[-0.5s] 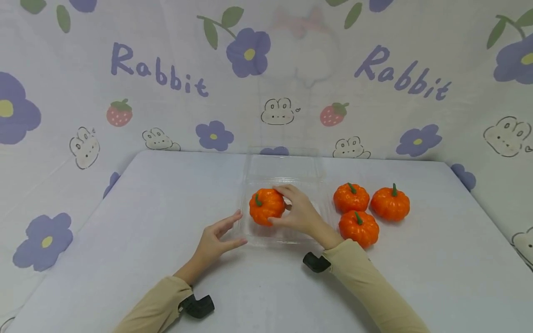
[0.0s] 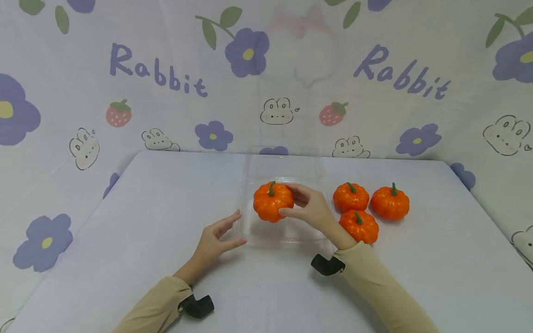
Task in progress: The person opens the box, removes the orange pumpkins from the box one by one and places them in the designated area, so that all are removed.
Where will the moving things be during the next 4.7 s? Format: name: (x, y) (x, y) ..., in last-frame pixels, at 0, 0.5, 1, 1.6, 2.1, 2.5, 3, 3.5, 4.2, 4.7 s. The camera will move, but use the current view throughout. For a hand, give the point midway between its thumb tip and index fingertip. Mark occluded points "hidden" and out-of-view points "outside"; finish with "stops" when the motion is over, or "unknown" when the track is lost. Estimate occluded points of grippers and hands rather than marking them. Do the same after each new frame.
orange toy pumpkin: (273, 203) (285, 206) (303, 206) (329, 207) (354, 206) (374, 205) (389, 209) (393, 220) (401, 227) (402, 232)
right hand: (287, 194) (297, 196) (315, 197) (340, 200) (362, 200) (381, 200) (396, 206) (398, 215) (405, 222) (405, 225)

